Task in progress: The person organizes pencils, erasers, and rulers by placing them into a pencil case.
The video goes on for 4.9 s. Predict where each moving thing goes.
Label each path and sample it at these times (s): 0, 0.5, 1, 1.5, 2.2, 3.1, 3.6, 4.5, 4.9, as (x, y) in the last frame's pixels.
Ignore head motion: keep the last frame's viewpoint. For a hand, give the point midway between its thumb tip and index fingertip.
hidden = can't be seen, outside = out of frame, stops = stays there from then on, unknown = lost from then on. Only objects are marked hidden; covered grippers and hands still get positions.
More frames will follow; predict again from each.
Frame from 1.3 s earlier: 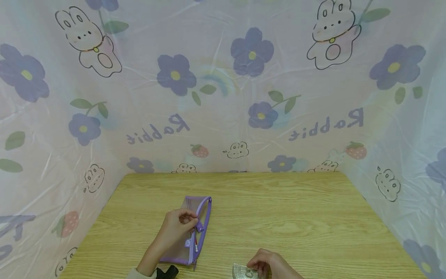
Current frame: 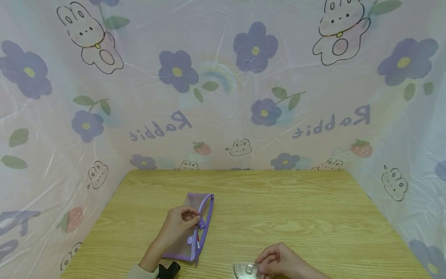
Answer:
clear plastic protractor: (247, 271) (246, 261) (242, 249) (240, 240) (233, 233) (225, 225) (220, 222) (212, 221) (209, 221)
right hand: (260, 268) (259, 260) (256, 247) (253, 241) (246, 231) (237, 223) (233, 220) (223, 217) (221, 217)

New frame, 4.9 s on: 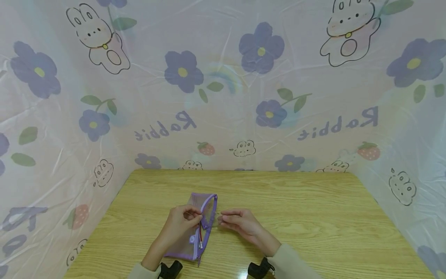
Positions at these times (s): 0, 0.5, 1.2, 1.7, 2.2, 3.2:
right hand: (224, 217) (219, 220) (212, 224) (209, 226) (212, 223) (237, 218)

